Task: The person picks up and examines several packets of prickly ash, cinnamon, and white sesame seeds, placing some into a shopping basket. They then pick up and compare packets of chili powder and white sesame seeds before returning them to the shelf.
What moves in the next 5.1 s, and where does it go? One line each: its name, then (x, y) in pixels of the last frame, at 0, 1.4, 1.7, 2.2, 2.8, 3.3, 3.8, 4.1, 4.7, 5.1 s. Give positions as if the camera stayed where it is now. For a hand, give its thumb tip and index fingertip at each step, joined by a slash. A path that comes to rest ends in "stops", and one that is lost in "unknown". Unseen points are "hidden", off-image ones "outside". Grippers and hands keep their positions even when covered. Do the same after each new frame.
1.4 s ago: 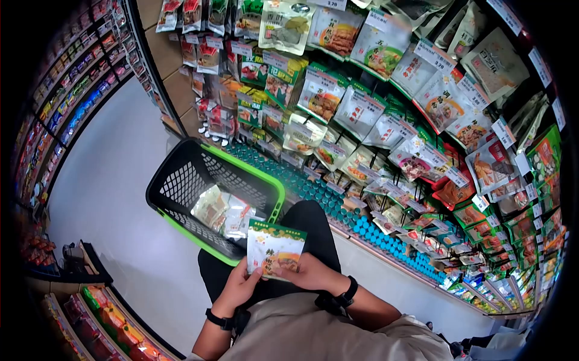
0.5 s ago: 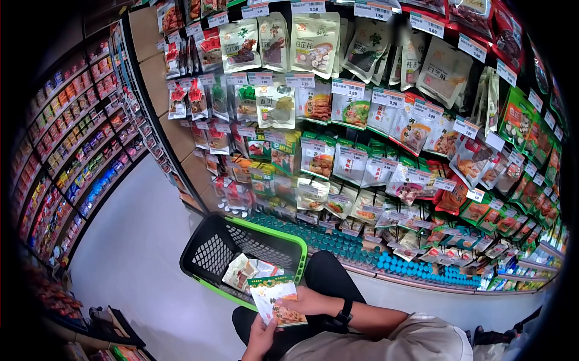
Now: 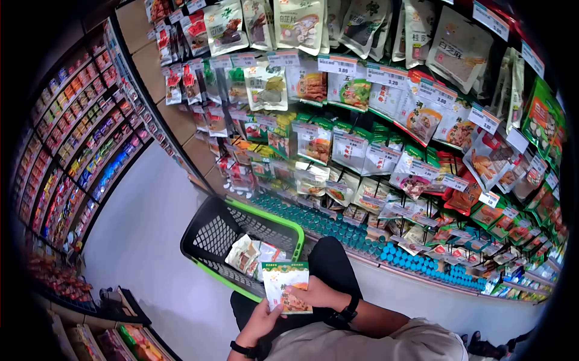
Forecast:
green and white chili powder packet: (287, 288) (253, 300) (243, 302) (284, 278) (327, 268) (350, 256) (482, 143) (468, 140) (461, 151) (455, 134)
left hand: (282, 306)/(283, 299) (257, 316)/(261, 312) (246, 312)/(251, 307) (281, 296)/(286, 292) (322, 283)/(325, 280) (335, 277)/(338, 274) (351, 271)/(355, 264) (343, 280)/(347, 274) (333, 293)/(335, 284) (304, 291)/(307, 283)
right hand: (287, 291)/(285, 288) (254, 316)/(255, 317) (243, 314)/(246, 312) (285, 296)/(280, 288) (326, 277)/(319, 266) (364, 246)/(358, 241) (488, 133)/(483, 130) (477, 129)/(474, 128) (480, 123)/(479, 123) (473, 111)/(480, 106)

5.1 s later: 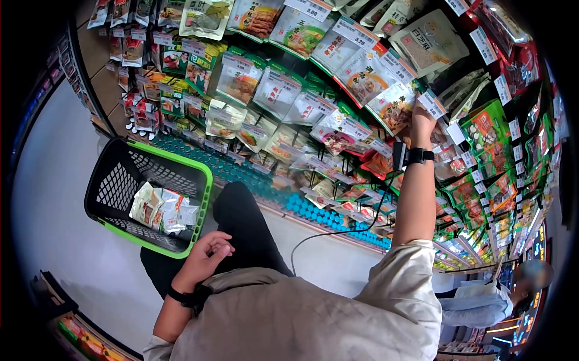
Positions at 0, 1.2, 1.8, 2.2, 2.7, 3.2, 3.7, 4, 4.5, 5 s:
cream cinnamon bark packet: (146, 204) (146, 204) (146, 204) (143, 213) (142, 212) (136, 209) (184, 213) (198, 214) (201, 193) (195, 243)
cream white sesame seed packet: hidden hidden hidden (146, 193) (146, 195) hidden hidden hidden (160, 248) (191, 265)
left hand: (228, 249)/(230, 238) (154, 285)/(161, 282) (128, 261)/(127, 256) (123, 257)/(124, 255) (123, 256)/(124, 257) (123, 254)/(125, 255) (172, 233)/(175, 221) (192, 229)/(189, 215) (161, 261)/(156, 255) (188, 269)/(186, 258)
right hand: (418, 94)/(425, 93) (229, 235)/(229, 230) (157, 204)/(161, 201) (145, 209)/(158, 199) (147, 216)/(156, 206) (142, 212)/(140, 205) (207, 225)/(199, 206) (223, 229)/(218, 215) (217, 212)/(213, 192) (220, 256)/(208, 242)

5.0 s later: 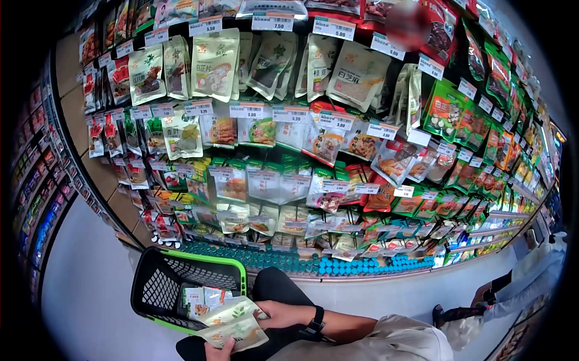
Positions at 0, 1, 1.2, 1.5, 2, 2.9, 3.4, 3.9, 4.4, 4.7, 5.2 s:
cream cinnamon bark packet: (233, 319) (308, 178) (329, 93) (328, 69) (324, 66) (319, 67) (320, 61) (320, 67) stops
cream white sesame seed packet: (234, 337) (241, 311) (224, 312) (224, 328) (221, 328) (232, 326) (237, 315) (215, 303) (230, 319) (224, 305) (212, 333)
left hand: (232, 339)/(229, 332) (239, 318)/(235, 309) (224, 322)/(219, 311) (224, 335)/(219, 325) (220, 334)/(213, 322) (231, 333)/(225, 323) (235, 322)/(235, 316) (208, 313)/(206, 301) (215, 334)/(210, 319) (218, 340)/(217, 329) (203, 349)/(199, 348)
right hand: (257, 325)/(245, 316) (317, 164)/(315, 158) (344, 67)/(342, 68) (351, 46)/(347, 46) (348, 42)/(342, 47) (334, 58)/(340, 65) (308, 84)/(310, 75) (264, 270)/(259, 262) (244, 311)/(246, 313) (241, 293)/(236, 302) (220, 340)/(210, 331)

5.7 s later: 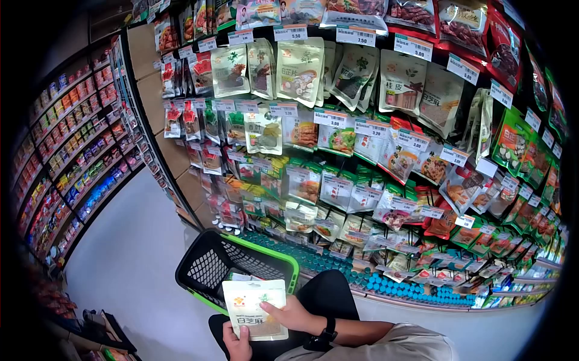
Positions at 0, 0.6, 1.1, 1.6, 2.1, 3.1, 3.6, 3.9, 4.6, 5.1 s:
cream white sesame seed packet: (256, 310) (279, 304) (256, 318) (304, 254) (445, 116) (432, 100) (439, 100) (444, 103) stops
left hand: (243, 327)/(239, 324) (270, 322)/(266, 311) (252, 335)/(251, 328) (257, 327)/(255, 317) (293, 296)/(295, 289) (290, 304)/(302, 304) (263, 316)/(281, 318) (253, 319)/(272, 321) (256, 323)/(273, 325) (254, 324)/(271, 325)
right hand: (261, 304)/(256, 299) (283, 297)/(280, 293) (255, 315)/(254, 311) (311, 252)/(311, 252) (466, 95)/(459, 100) (449, 82)/(446, 89) (459, 80)/(465, 86) (468, 76)/(475, 70) (463, 83)/(462, 78) (471, 86)/(468, 83)

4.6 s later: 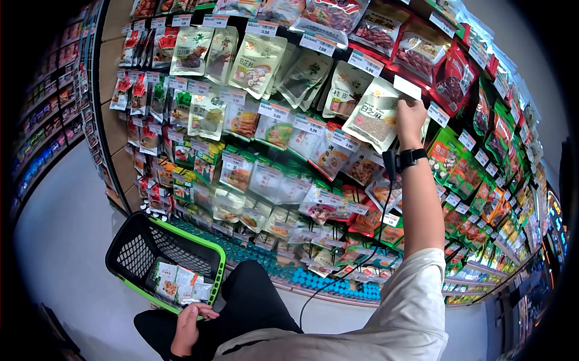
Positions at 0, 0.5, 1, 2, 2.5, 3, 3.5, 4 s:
left hand: (192, 305)/(209, 308) (191, 306)/(207, 308) (197, 305)/(213, 308) (212, 227)/(244, 228) (118, 311)/(123, 303) (153, 326)/(152, 323) (146, 319)/(147, 314) (150, 321)/(150, 318)
right hand: (404, 100)/(404, 96) (410, 104)/(409, 101) (394, 98)/(402, 93) (370, 134)/(379, 119) (247, 281)/(243, 271) (230, 285)/(226, 272) (229, 272)/(221, 267) (237, 274)/(228, 268)

